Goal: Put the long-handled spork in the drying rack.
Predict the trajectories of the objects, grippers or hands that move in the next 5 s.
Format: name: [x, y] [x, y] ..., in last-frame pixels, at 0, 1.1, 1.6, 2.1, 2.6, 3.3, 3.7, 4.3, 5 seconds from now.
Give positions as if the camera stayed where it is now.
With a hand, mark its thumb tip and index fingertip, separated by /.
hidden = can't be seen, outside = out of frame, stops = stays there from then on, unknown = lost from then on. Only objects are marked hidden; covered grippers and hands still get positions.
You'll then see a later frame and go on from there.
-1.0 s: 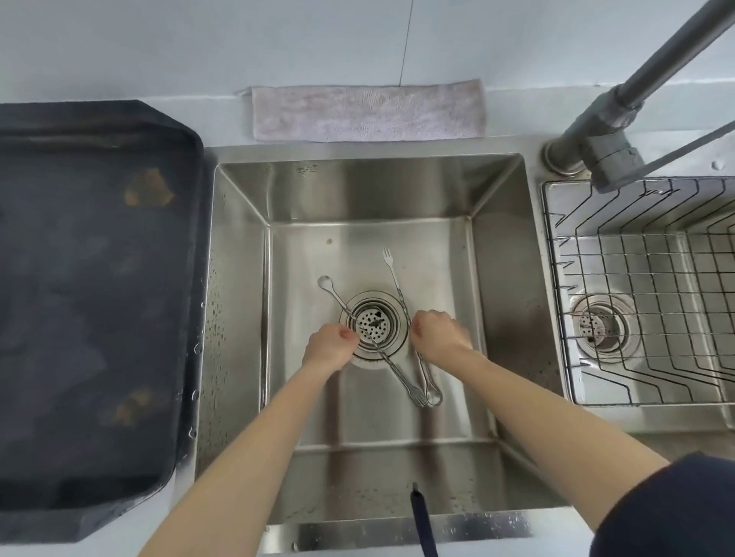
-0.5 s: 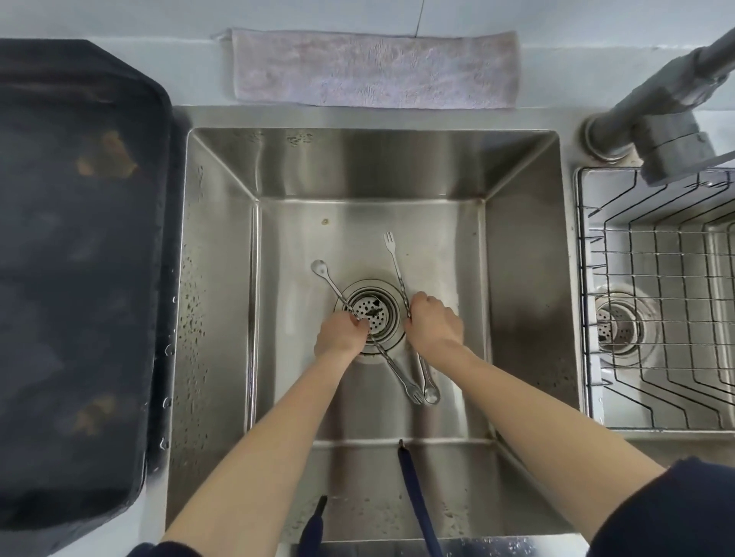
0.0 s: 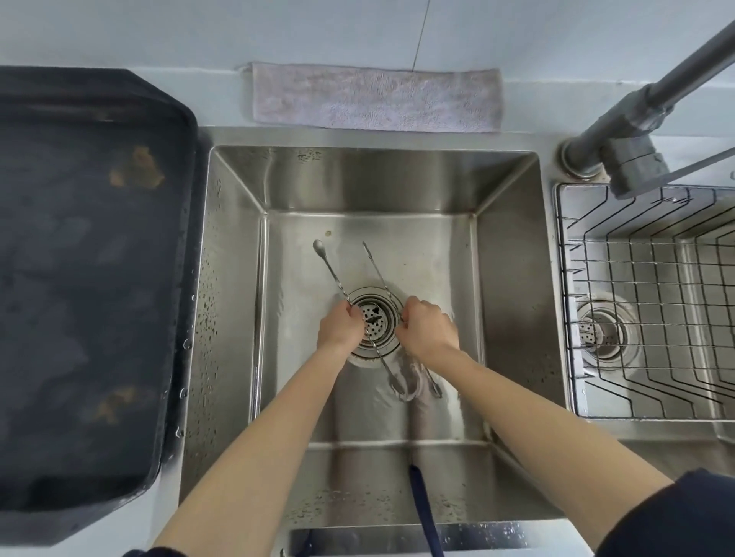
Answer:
long-handled metal spork with twisted stem: [359, 318] [410, 336] [511, 344] [584, 328] [588, 308] [570, 305] [573, 309] [639, 313] [707, 335]
long-handled metal spork with twisted stem: [401, 318] [552, 304] outside outside [683, 279] [653, 270] [656, 277] [667, 279] [667, 279]
left hand: [352, 306]/[360, 315] [432, 295]/[429, 290] [558, 304]/[543, 291] [633, 299]/[603, 285] [622, 278]/[600, 270] [595, 275]/[581, 271] [602, 278]/[582, 273] [672, 277]/[648, 272] outside/[707, 312]
right hand: [407, 320]/[407, 311] [573, 319]/[551, 289] outside outside [711, 271]/[676, 260] [675, 264]/[643, 254] [685, 270]/[647, 258] [677, 286]/[647, 283] outside

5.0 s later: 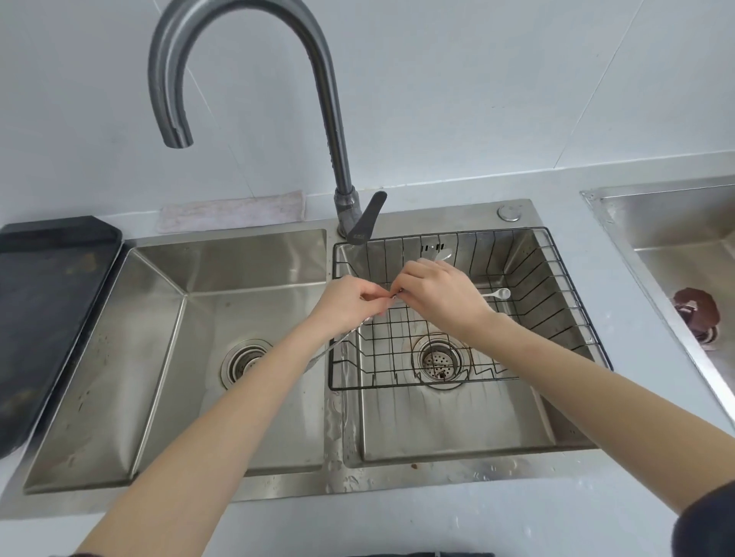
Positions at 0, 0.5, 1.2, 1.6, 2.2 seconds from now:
long-handled metal spork with twisted stem: [379, 308] [444, 309] [447, 333] [447, 336] [441, 341]
left hand: [393, 297]/[393, 298] [355, 284]/[356, 275] [362, 319]/[351, 290] stops
right hand: [403, 297]/[405, 304] [463, 292]/[463, 292] [467, 323]/[464, 325] [466, 327]/[463, 328] [459, 331]/[456, 332]

